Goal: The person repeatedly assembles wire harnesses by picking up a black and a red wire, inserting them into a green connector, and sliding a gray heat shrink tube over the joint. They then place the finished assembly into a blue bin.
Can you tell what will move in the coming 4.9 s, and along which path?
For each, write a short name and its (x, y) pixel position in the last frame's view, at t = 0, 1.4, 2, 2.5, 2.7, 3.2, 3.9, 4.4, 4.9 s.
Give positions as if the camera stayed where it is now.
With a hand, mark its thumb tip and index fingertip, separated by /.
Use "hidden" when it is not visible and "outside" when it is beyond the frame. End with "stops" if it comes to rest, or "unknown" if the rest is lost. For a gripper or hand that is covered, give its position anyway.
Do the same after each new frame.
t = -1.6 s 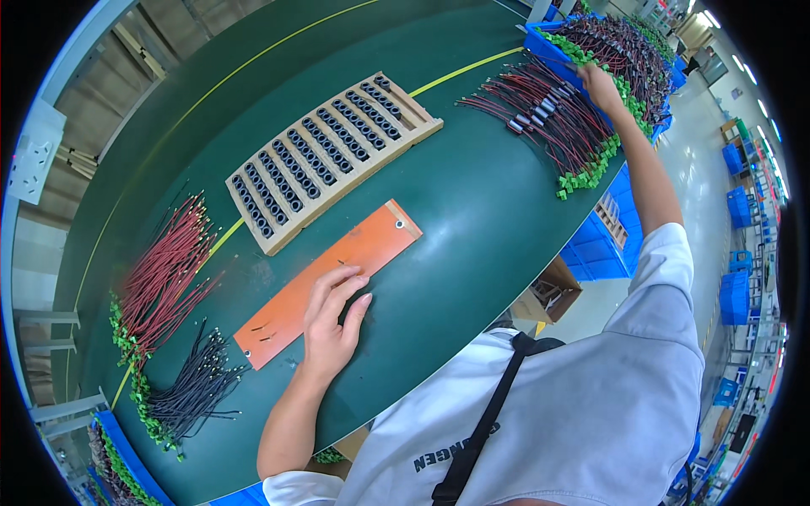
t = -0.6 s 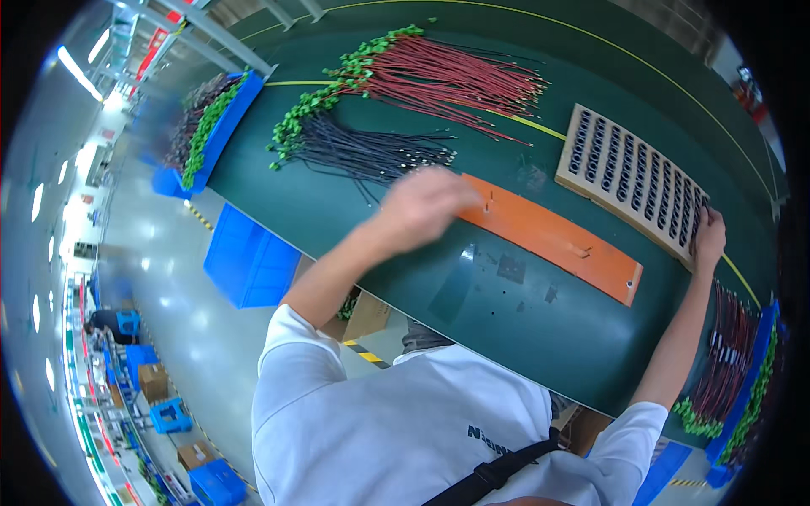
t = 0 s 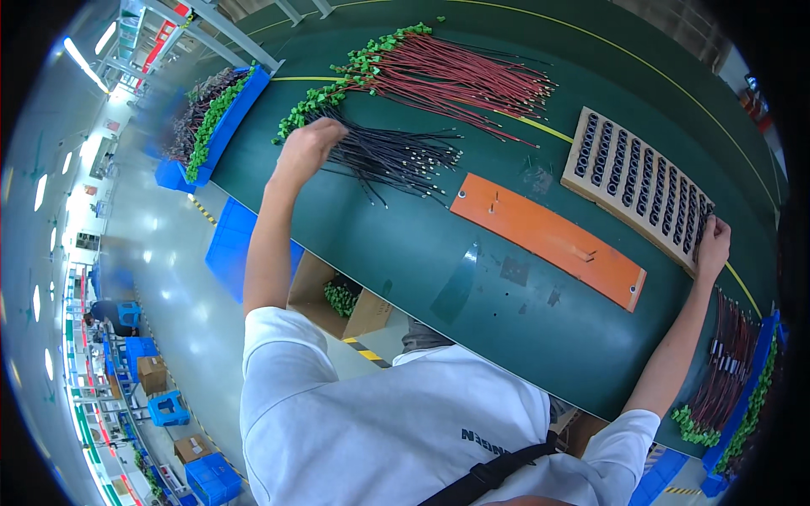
gray ferrite sleeve: (687, 186) hidden (610, 253) (587, 272) (617, 252) (648, 253) (650, 254) (583, 268) (579, 260)
black wire with green connector: hidden (299, 65) (565, 244) (559, 260) (553, 251) (550, 237) (550, 247) (555, 269) (577, 260)
red wire with green connector: hidden (307, 79) (564, 245) (560, 262) (554, 254) (553, 238) (552, 250) (555, 270) (600, 264)
left hand: (338, 136)/(346, 130) (284, 29)/(284, 19) (544, 236)/(538, 247) (554, 260)/(553, 273) (549, 251)/(550, 261) (547, 241)/(548, 235) (548, 252)/(551, 245) (549, 270)/(553, 271) (519, 264)/(523, 261)
right hand: (713, 214)/(716, 222) (712, 212)/(716, 217) (611, 259)/(602, 233) (595, 262)/(576, 247) (621, 258)/(618, 232) (663, 258)/(656, 247) (666, 258)/(657, 246) (601, 268)/(589, 251) (579, 262)/(568, 240)

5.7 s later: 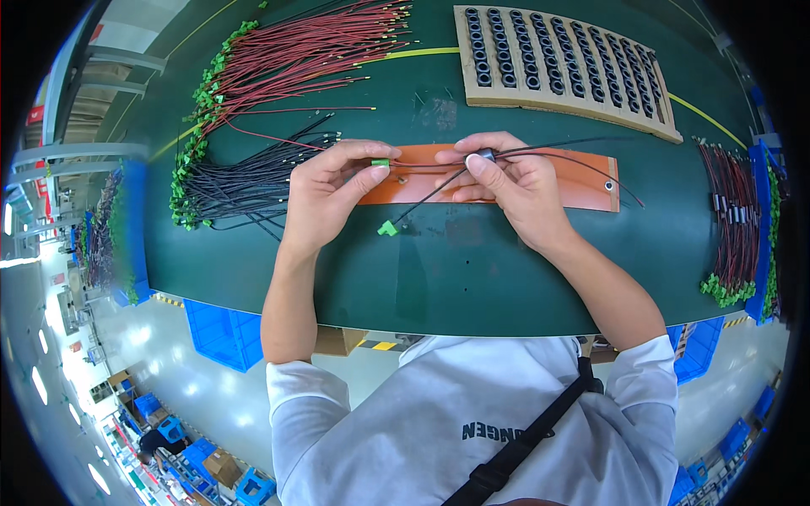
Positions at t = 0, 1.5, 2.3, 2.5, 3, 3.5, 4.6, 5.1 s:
gray ferrite sleeve: (485, 157) (487, 152) (484, 155) (485, 155) (483, 155) (457, 177) (457, 179) (459, 167)
black wire with green connector: (496, 154) (497, 149) (496, 152) (497, 153) (496, 153) (520, 160) (418, 121) (422, 93)
red wire with green connector: (509, 156) (516, 149) (508, 151) (507, 152) (506, 152) (458, 135) (412, 117) (420, 93)
left hand: (382, 173)/(386, 149) (393, 208)/(391, 179) (391, 183)/(382, 141) (394, 181)/(385, 144) (397, 186)/(395, 149) (399, 176)/(408, 151) (323, 137)/(324, 125) (416, 167)/(410, 157)
right hand: (474, 158)/(456, 147) (472, 152)/(463, 149) (473, 157)/(463, 151) (473, 158)/(463, 150) (472, 157)/(462, 151) (441, 190)/(436, 179) (450, 156)/(456, 170) (459, 138)/(457, 160)

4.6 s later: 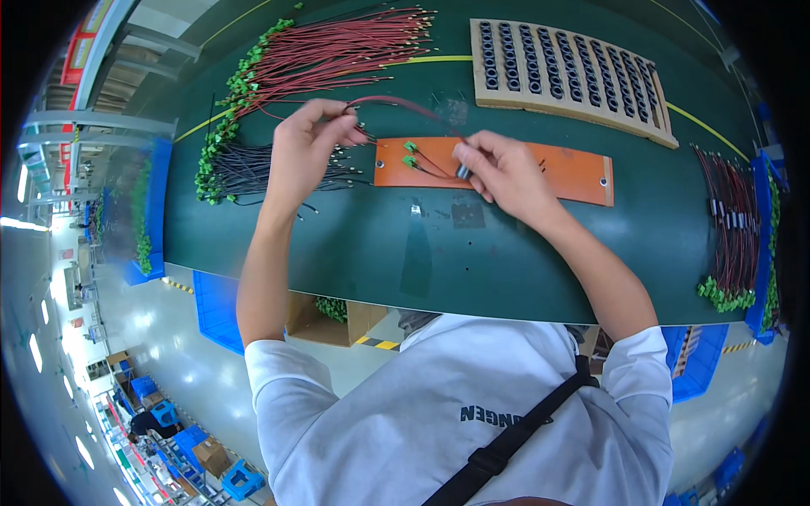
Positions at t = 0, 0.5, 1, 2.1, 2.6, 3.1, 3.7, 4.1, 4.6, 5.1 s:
gray ferrite sleeve: (464, 170) (467, 159) (469, 156) (475, 155) hidden hidden (480, 162) (488, 167) (489, 170) (489, 180)
black wire with green connector: (433, 116) (437, 92) (444, 103) (461, 165) (525, 162) (523, 161) (521, 166) (492, 168) (489, 170) (490, 179)
red wire with green connector: (428, 113) (435, 92) (439, 103) (462, 160) (525, 164) (523, 164) (522, 168) (492, 169) (488, 166) (491, 176)
left hand: (349, 124)/(351, 114) (428, 154)/(424, 146) (432, 174)/(424, 166) (471, 171)/(471, 139) (514, 164)/(516, 167) (509, 165)/(511, 168) (510, 171)/(512, 171) (474, 170)/(472, 164) (471, 173)/(480, 165) (468, 186)/(484, 178)
right hand: (459, 148)/(464, 162) (467, 132)/(465, 153) (469, 130)/(466, 149) (500, 149)/(507, 146) (562, 155)/(556, 150) (549, 158)/(548, 161) (550, 157)/(550, 164) (556, 157)/(562, 168) stops

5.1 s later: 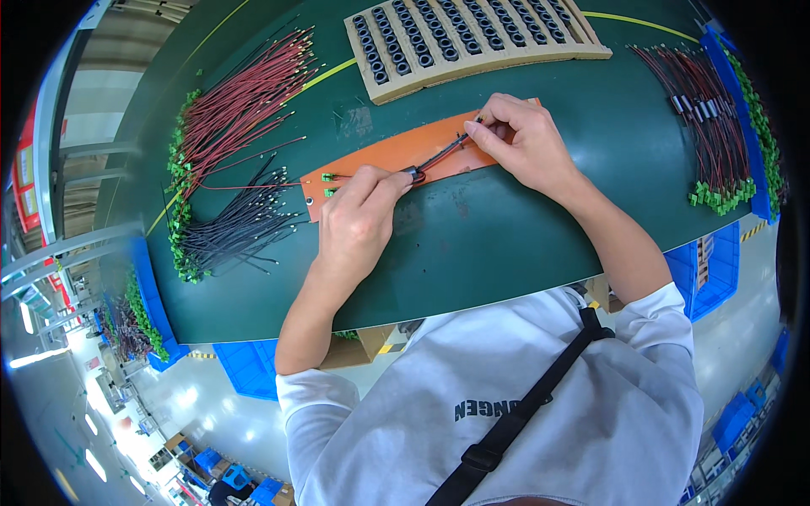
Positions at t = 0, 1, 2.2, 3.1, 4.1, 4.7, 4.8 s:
gray ferrite sleeve: (413, 176) (400, 169) (407, 176) (413, 177) (415, 159) (448, 148) (448, 147)
black wire with green connector: (413, 175) (395, 165) (406, 171) (415, 184) (423, 154) (443, 148) (444, 148)
red wire with green connector: (413, 172) (398, 169) (403, 168) (413, 179) (420, 161) (443, 149) (443, 150)
left hand: (395, 190)/(405, 177) (376, 176)/(376, 159) (391, 177)/(391, 161) (393, 184)/(399, 175) (419, 165)/(415, 155) (443, 154)/(438, 121) (444, 155)/(434, 119)
right hand: (471, 128)/(485, 132) (472, 126)/(488, 130) (481, 127)/(497, 133) (483, 127)/(499, 132) (487, 130)/(502, 137) (502, 129)/(520, 136) (501, 129)/(520, 136)

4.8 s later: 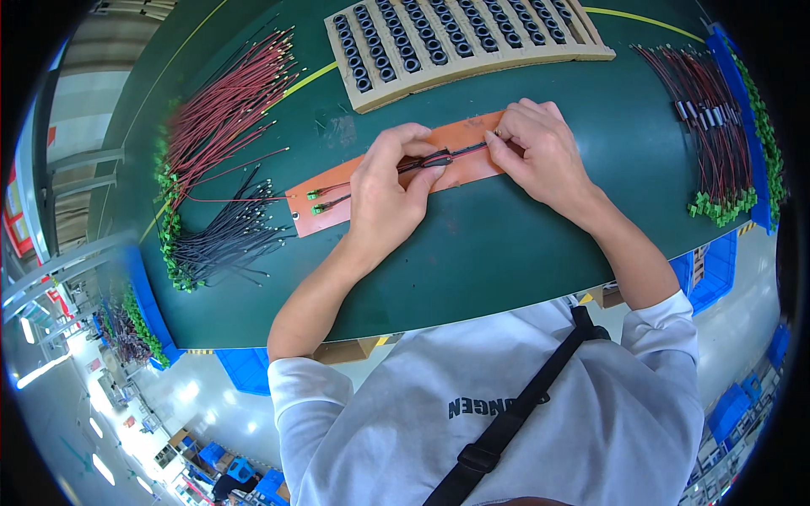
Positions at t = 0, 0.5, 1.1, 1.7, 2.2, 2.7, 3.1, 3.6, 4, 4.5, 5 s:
gray ferrite sleeve: (437, 158) hidden hidden hidden (427, 153) (421, 162) (424, 166) (418, 153) (417, 158) (423, 165) (421, 168)
black wire with green connector: (432, 159) (467, 144) (447, 157) (426, 169) (433, 152) (424, 160) (426, 164) (423, 151) (420, 156) (422, 165) (421, 168)
red wire with green connector: (432, 161) (468, 147) hidden hidden (436, 152) (426, 162) (428, 164) (425, 153) (422, 158) (425, 165) (424, 168)
left hand: (433, 166)/(421, 129) (458, 142)/(459, 119) (501, 137)/(490, 152) (497, 135)/(486, 151) (435, 165)/(440, 144) (427, 174)/(432, 152) (431, 177)/(436, 153) (420, 162)/(431, 147) (422, 170)/(433, 145) (427, 183)/(435, 144) (430, 181)/(439, 143)
right hand: (493, 137)/(513, 145) (513, 123)/(534, 136) (507, 115)/(529, 133) (504, 116)/(528, 136) (508, 115)/(529, 121) (502, 98)/(522, 115) (491, 92)/(509, 108) (492, 103)/(502, 113) (496, 100)/(509, 116) (491, 100)/(496, 116) (494, 97)/(496, 125)

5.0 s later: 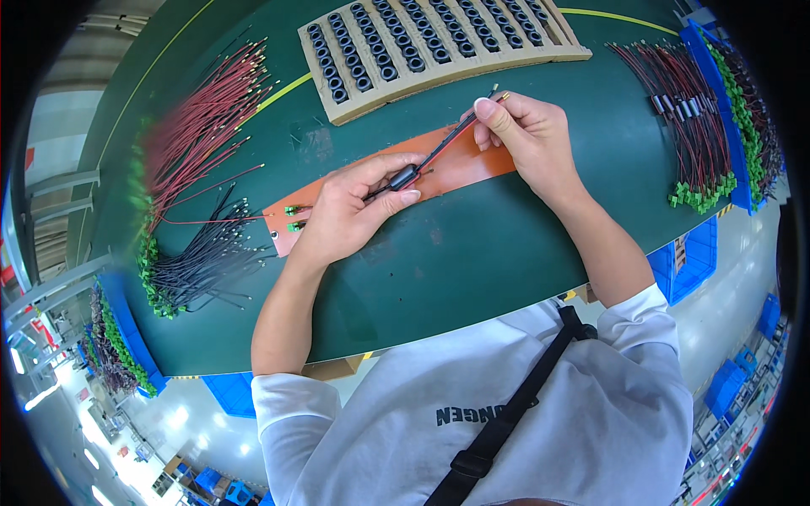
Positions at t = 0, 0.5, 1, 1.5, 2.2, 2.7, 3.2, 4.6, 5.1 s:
gray ferrite sleeve: (402, 178) (401, 173) (398, 166) (407, 176) (406, 168) (380, 165) (439, 187) hidden hidden
black wire with green connector: (402, 178) (404, 172) (401, 162) (406, 175) (406, 168) (384, 164) (439, 187) hidden hidden
red wire with green connector: (405, 178) (406, 173) (404, 165) (409, 175) (408, 167) (387, 164) (442, 188) hidden hidden
left hand: (412, 191)/(419, 152) (408, 182)/(417, 153) (410, 172)/(412, 161) (421, 185)/(416, 166) (412, 180)/(412, 152) (373, 183)/(362, 183) (424, 209)/(425, 195) (465, 254)/(482, 248) (444, 259)/(466, 252)
right hand: (476, 103)/(478, 132) (479, 109)/(480, 132) (487, 114)/(484, 132) (479, 97)/(471, 117) (490, 88)/(459, 121) (490, 112)/(454, 121) (441, 207)/(418, 172) (721, 121)/(720, 110) outside

